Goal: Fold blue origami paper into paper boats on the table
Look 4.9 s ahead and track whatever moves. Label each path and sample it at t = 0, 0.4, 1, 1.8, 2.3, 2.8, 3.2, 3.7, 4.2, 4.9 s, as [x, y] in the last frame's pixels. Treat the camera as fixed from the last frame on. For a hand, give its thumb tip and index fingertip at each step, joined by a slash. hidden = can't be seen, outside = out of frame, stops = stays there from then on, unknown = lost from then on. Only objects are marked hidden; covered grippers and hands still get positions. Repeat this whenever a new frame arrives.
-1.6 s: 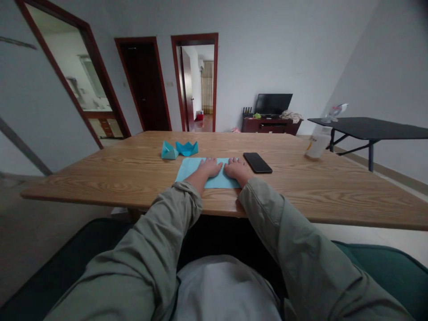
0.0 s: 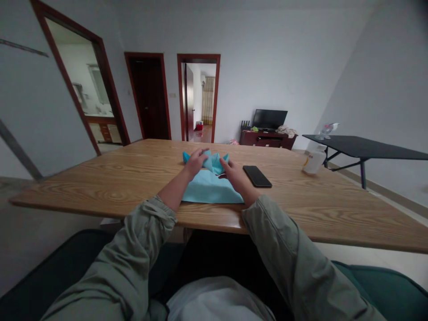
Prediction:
right hand: [221, 159]/[217, 162] [224, 160]/[223, 162] [224, 160]/[222, 161] [213, 181]/[214, 163] [217, 176]/[220, 159] [220, 171]/[221, 158] [225, 173]/[222, 160] [222, 171]/[218, 159] [215, 175]/[213, 163] [218, 172]/[221, 159]

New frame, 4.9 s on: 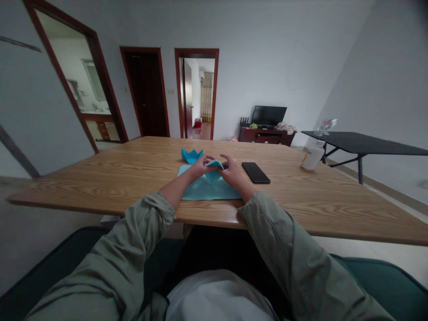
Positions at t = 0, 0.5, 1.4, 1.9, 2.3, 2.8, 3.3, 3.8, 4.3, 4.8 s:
light blue origami paper: [215, 165] [220, 163] [220, 163] [218, 160] [220, 160] [218, 155] [210, 158] [215, 158] [212, 153] [213, 160]
left hand: [218, 168]/[214, 160] [215, 161]/[214, 159] [219, 167]/[214, 154] [213, 161]/[209, 159] [219, 164]/[221, 157] [221, 168]/[223, 155] [209, 163]/[212, 151] [205, 160]/[211, 152] [201, 150]/[199, 146] [212, 160]/[212, 157]
right hand: [217, 169]/[220, 156] [222, 166]/[219, 168] [220, 162]/[222, 157] [219, 163]/[221, 162] [221, 158]/[215, 158] [221, 160]/[213, 155] [212, 175]/[209, 159] [226, 161]/[223, 158] [230, 165]/[227, 153] [222, 169]/[220, 159]

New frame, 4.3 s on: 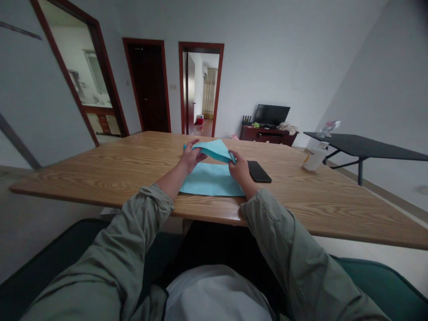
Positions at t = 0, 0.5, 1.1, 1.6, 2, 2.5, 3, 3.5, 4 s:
light blue origami paper: [214, 150] [215, 157] [216, 157] [218, 157] [213, 155] [215, 157] [214, 153] stops
left hand: [204, 146]/[201, 142] [214, 158]/[214, 154] [220, 166]/[219, 162] [220, 168]/[221, 162] [217, 160]/[215, 155] [215, 158]/[213, 154] [200, 146]/[197, 147] [187, 141]/[186, 142] [185, 141]/[182, 142]
right hand: [231, 162]/[228, 151] [223, 166]/[222, 157] [220, 164]/[222, 164] [221, 165]/[221, 165] [217, 162]/[219, 160] [216, 162]/[222, 165] [231, 157]/[234, 162] [241, 154]/[242, 159] [244, 153]/[247, 158]

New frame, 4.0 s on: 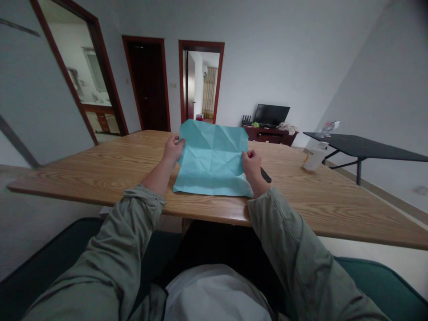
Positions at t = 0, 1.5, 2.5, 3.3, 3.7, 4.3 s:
light blue origami paper: [213, 151] [216, 153] [212, 175] stops
left hand: [185, 140]/[182, 140] [193, 152]/[188, 148] [181, 189]/[188, 179] [181, 190]/[188, 179] [185, 169]/[185, 164] [189, 162]/[190, 157]
right hand: [245, 152]/[248, 157] [245, 154]/[249, 159] [241, 176]/[241, 177] [185, 178]/[192, 174] [186, 179]/[194, 170] [186, 179]/[193, 170]

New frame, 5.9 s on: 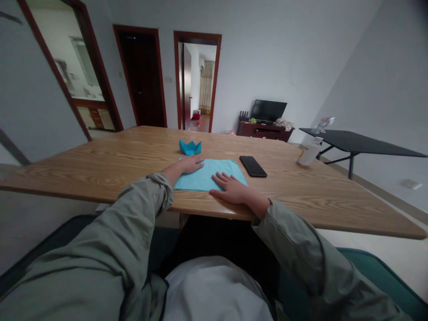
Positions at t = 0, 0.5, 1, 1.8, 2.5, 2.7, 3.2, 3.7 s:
left hand: [205, 165]/[205, 160] [188, 168]/[186, 160] [214, 146]/[209, 148] [208, 157]/[207, 157] [209, 161]/[208, 161] stops
right hand: [209, 193]/[210, 176] [216, 193]/[216, 177] [216, 191]/[217, 177] [216, 192]/[216, 177] [243, 192]/[234, 176] [241, 186]/[236, 173] [239, 187]/[234, 174] [240, 183]/[236, 177]

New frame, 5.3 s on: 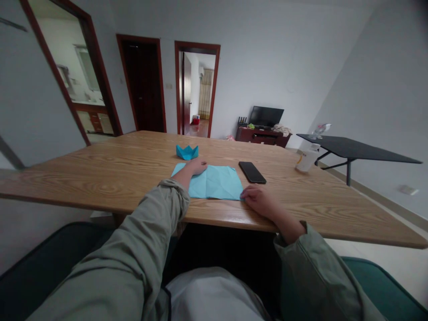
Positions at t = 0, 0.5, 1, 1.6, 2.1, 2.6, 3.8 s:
right hand: [247, 197]/[239, 200] [219, 163]/[210, 155] [206, 165]/[207, 164] [227, 169]/[228, 168] [228, 170]/[232, 167] [227, 170]/[232, 166] [225, 170]/[227, 167]

